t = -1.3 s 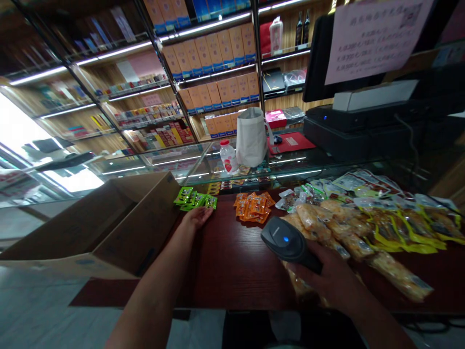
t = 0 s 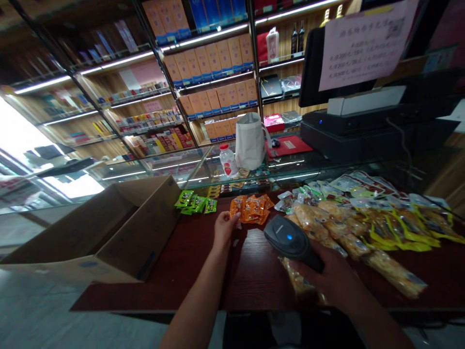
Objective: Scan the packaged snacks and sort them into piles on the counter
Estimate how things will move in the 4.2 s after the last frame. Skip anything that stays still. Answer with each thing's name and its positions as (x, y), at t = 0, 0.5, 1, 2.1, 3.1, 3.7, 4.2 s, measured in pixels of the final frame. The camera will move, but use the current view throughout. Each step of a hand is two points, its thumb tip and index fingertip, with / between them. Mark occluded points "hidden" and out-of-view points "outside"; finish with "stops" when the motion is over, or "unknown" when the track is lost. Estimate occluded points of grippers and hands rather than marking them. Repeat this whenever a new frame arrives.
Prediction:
orange snack packet: (236, 207) (250, 219) (255, 216) (222, 207) (207, 219) (190, 224) hidden
left hand: (243, 211)/(233, 216) (254, 229)/(249, 229) (258, 231)/(255, 231) (223, 212)/(222, 209) (204, 223)/(202, 220) (190, 232)/(198, 225) unknown

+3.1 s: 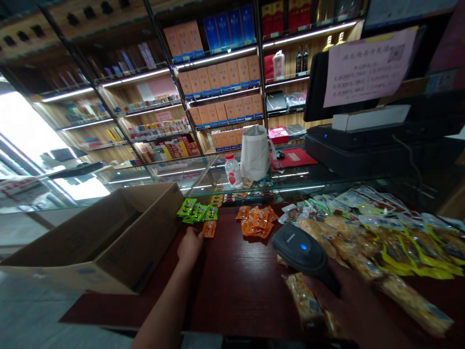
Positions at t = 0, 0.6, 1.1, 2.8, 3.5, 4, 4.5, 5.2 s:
handheld barcode scanner: (303, 253) (305, 255) (304, 257) (306, 252) (301, 247) (309, 247) stops
orange snack packet: (209, 229) (192, 233) hidden (183, 232) stops
orange snack packet: hidden hidden hidden (252, 226) (257, 224) (207, 231) (185, 232) (185, 229)
left hand: (206, 233)/(204, 230) (191, 242)/(199, 235) unknown
right hand: (304, 271)/(300, 260) (304, 275)/(301, 261) (304, 276)/(300, 262) (306, 271)/(309, 281) (297, 267)/(302, 274) (306, 265)/(305, 261) (307, 268)/(306, 259) (310, 268)/(309, 265)

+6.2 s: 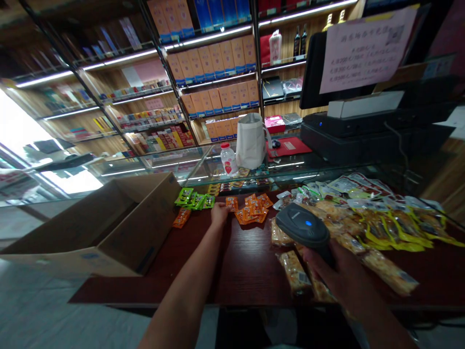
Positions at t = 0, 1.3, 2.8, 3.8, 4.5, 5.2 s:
handheld barcode scanner: (305, 229) (292, 234) (301, 231) (310, 227) (311, 226) (299, 226)
orange snack packet: (232, 204) (246, 213) hidden (194, 217) stops
orange snack packet: hidden hidden hidden (248, 213) (253, 198) (253, 205)
left hand: (236, 204)/(229, 205) (252, 224)/(247, 223) unknown
right hand: (303, 247)/(307, 257) (289, 252)/(292, 256) (298, 249)/(297, 247) (306, 245)/(311, 253) (308, 244)/(313, 254) (297, 245)/(298, 250)

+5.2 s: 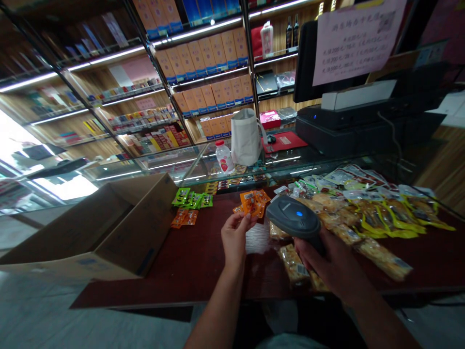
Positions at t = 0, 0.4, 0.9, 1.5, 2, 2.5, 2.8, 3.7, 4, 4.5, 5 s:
handheld barcode scanner: (296, 220) (295, 221) (302, 220) (305, 222) (308, 220) (320, 211) (313, 213) (296, 221) stops
orange snack packet: (248, 202) (249, 204) (206, 216) stops
orange snack packet: hidden hidden hidden (244, 212) (248, 209) (253, 207) (252, 207) (253, 202) (254, 202) (253, 205) (253, 207)
left hand: (252, 214)/(248, 215) (250, 215)/(247, 215) (204, 221)/(201, 223) (197, 217)/(192, 219) (251, 212)/(241, 214) (251, 214)/(244, 209) (250, 213)/(245, 215) (253, 217)/(247, 218) stops
right hand: (293, 239)/(295, 243) (294, 240)/(296, 244) (299, 239)/(303, 245) (303, 240)/(304, 242) (306, 236)/(310, 244) (316, 229)/(321, 238) (309, 230)/(317, 242) (296, 239)/(295, 240) (295, 239)/(295, 238) (296, 239)/(296, 243) (297, 238)/(305, 249)

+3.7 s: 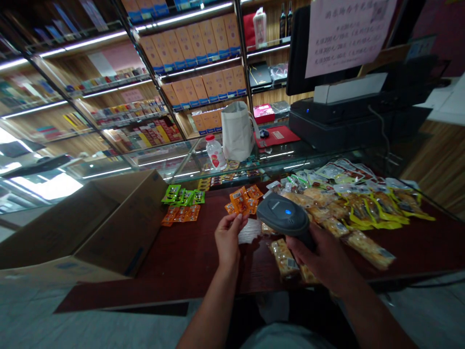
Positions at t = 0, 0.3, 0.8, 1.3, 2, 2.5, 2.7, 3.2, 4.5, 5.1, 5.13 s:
handheld barcode scanner: (286, 217) (286, 217) (285, 217) (286, 217) (297, 214) (300, 211) (305, 209) (308, 210) (293, 212) stops
orange snack packet: (239, 201) (240, 201) (240, 204) (240, 205) (201, 206) (181, 214) stops
orange snack packet: hidden hidden hidden hidden (235, 210) (235, 210) (235, 210) (235, 208) (247, 197) stops
left hand: (243, 214)/(238, 215) (243, 214)/(240, 215) (244, 217)/(241, 217) (243, 217)/(239, 217) (200, 216)/(197, 216) (182, 219)/(179, 218) (196, 217)/(192, 217) (238, 211)/(226, 211) (250, 209)/(244, 214) stops
right hand: (285, 236)/(284, 236) (284, 235)/(284, 235) (285, 236)/(286, 239) (286, 235)/(294, 246) (294, 232)/(297, 239) (298, 230)/(306, 240) (301, 226)/(307, 236) (304, 227)/(310, 237) (291, 230)/(289, 229) (292, 230)/(291, 236) (292, 231)/(291, 236)

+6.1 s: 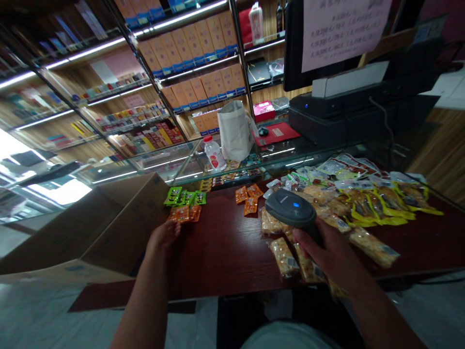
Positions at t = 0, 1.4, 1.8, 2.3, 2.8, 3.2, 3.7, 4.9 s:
handheld barcode scanner: (293, 211) (306, 207) (306, 206) (295, 207) (284, 214) (280, 216) (279, 217) (292, 211)
orange snack packet: (241, 195) hidden (235, 195) (231, 201) (236, 202) (238, 203) (237, 205) (172, 215)
right hand: (291, 228)/(292, 231) (303, 225)/(308, 234) (303, 223)/(308, 232) (292, 225)/(298, 232) (284, 231)/(287, 234) (281, 233)/(280, 230) (280, 234)/(282, 236) (291, 227)/(295, 234)

